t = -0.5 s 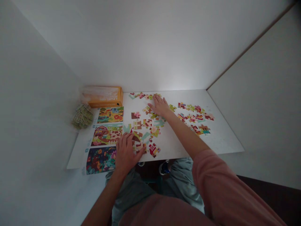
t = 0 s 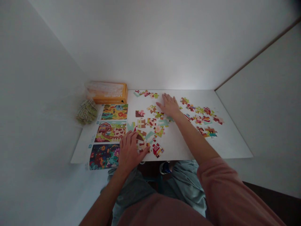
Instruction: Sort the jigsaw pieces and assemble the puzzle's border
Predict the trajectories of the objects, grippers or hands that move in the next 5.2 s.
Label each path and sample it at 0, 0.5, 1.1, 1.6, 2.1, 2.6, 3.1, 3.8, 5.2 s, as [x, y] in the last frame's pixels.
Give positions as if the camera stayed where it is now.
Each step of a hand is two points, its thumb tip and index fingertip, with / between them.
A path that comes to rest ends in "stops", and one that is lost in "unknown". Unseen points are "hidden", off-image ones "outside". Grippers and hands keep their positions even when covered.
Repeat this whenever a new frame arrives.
left hand: [147, 146]/[142, 133] [144, 147]/[140, 134] [142, 148]/[139, 136] [142, 152]/[143, 142] [145, 159]/[147, 154] [170, 166]/[168, 150] [171, 155]/[164, 139] [166, 154]/[153, 136] [174, 152]/[172, 137]
right hand: [162, 104]/[166, 95] [168, 104]/[174, 97] [147, 108]/[148, 101] [148, 118]/[146, 110] [200, 151]/[209, 136] [209, 135]/[220, 123] [205, 133]/[212, 121] [169, 133]/[169, 119] [191, 113]/[192, 106]

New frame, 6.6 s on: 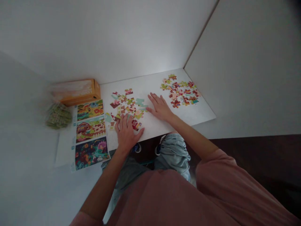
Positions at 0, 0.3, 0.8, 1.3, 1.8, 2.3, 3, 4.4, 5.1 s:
red barn-window jigsaw piece: [136, 125] [136, 125] [138, 106] [138, 108] [138, 108] [134, 123] [125, 127] [120, 125] [116, 127]
pale blue and green jigsaw piece: hidden [145, 109] [152, 106] [152, 108] [151, 113] [150, 117] [148, 119] stops
left hand: [144, 129]/[135, 117] [139, 130]/[123, 117] [138, 111]/[123, 100] [132, 105]/[122, 98] [139, 129]/[137, 117] [136, 141]/[133, 128] [124, 135]/[118, 125] [119, 132]/[116, 124] [121, 133]/[115, 123]
right hand: [151, 108]/[152, 96] [142, 126]/[141, 112] [155, 117]/[154, 106] [154, 117]/[152, 108] [156, 118]/[154, 110] [154, 120]/[152, 115] [153, 121]/[152, 114] [154, 121]/[153, 113] [153, 122]/[151, 114]

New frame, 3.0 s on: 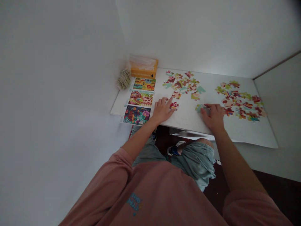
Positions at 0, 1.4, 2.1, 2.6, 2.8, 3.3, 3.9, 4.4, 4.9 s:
red barn-window jigsaw piece: [174, 105] [172, 102] [170, 101] [171, 99] stops
yellow-green and pink jigsaw piece: [195, 96] [195, 96] [195, 96] [195, 96] [195, 96] [193, 97] [182, 111] stops
right hand: [206, 111]/[206, 105] [206, 112]/[208, 105] [205, 112]/[206, 104] [210, 109]/[207, 103] [210, 109]/[208, 102] [195, 102]/[198, 94] [188, 119]/[192, 108] [190, 118]/[190, 109] [185, 115]/[187, 106]

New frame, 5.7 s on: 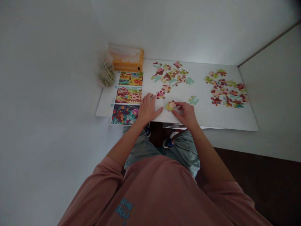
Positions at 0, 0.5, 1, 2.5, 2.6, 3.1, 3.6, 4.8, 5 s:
yellow-green and pink jigsaw piece: [171, 106] [170, 104] [187, 98] [193, 97] [193, 97] [193, 97] [191, 99] [184, 103] [185, 102]
left hand: [162, 108]/[159, 97] [164, 107]/[164, 96] [165, 106]/[163, 94] [166, 103]/[163, 91] [166, 103]/[163, 92] [167, 103]/[165, 90] [172, 105]/[171, 92] [163, 107]/[159, 95] [162, 107]/[158, 95]
right hand: [177, 112]/[176, 104] [178, 112]/[174, 105] [191, 102]/[190, 95] [192, 104]/[195, 93] [192, 104]/[195, 93] [195, 104]/[199, 95] [204, 104]/[204, 98] [189, 110]/[194, 102] [188, 111]/[194, 102]

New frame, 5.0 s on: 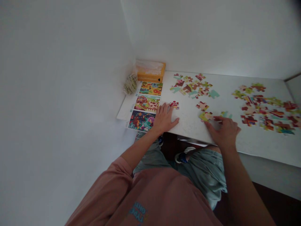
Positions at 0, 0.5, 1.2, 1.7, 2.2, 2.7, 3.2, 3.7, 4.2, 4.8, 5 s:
yellow-green and pink jigsaw piece: [206, 116] [206, 116] [206, 116] [204, 114] [200, 114] stops
pale blue and green jigsaw piece: [226, 115] [226, 115] [226, 115] [215, 109] [207, 108] stops
dark red jigsaw piece: [248, 121] [248, 121] [248, 121] [248, 121] [252, 116] [241, 118] [244, 121] [247, 115] [250, 116] [252, 117] [252, 117]
red, blue and orange jigsaw piece: hidden hidden hidden hidden hidden hidden hidden hidden hidden [276, 93] [267, 95]
left hand: [179, 120]/[176, 106] [180, 119]/[175, 105] [184, 118]/[182, 105] [188, 118]/[185, 105] [189, 118]/[187, 104] [189, 117]/[187, 103] [189, 118]/[185, 103] stops
right hand: [209, 126]/[217, 118] [212, 125]/[216, 118] [219, 123]/[221, 116] [225, 121]/[225, 112] [249, 123]/[261, 112] [263, 127]/[273, 119] [270, 127]/[271, 117] [269, 121]/[266, 111] [264, 110]/[273, 101] [274, 96]/[287, 93] [268, 97]/[278, 95]

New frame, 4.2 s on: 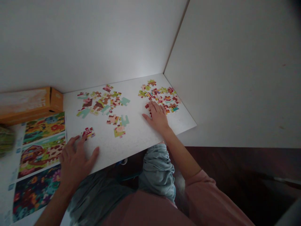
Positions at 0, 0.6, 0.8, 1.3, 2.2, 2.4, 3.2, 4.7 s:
red, blue and orange jigsaw piece: hidden [156, 92] [154, 93] [146, 92] [92, 149] [91, 146] [96, 140] [96, 140]
left hand: [98, 149]/[87, 136] [98, 149]/[87, 135] [97, 149]/[86, 135] [95, 151]/[82, 137] [84, 171]/[88, 156] [89, 169]/[88, 152] [103, 154]/[95, 136] [103, 153]/[95, 135]
right hand: [148, 113]/[150, 102] [155, 94]/[161, 89] [154, 95]/[159, 91] [147, 95]/[146, 89] [138, 142]/[136, 131] [150, 141]/[148, 130] [169, 120]/[171, 111] [147, 121]/[151, 108]

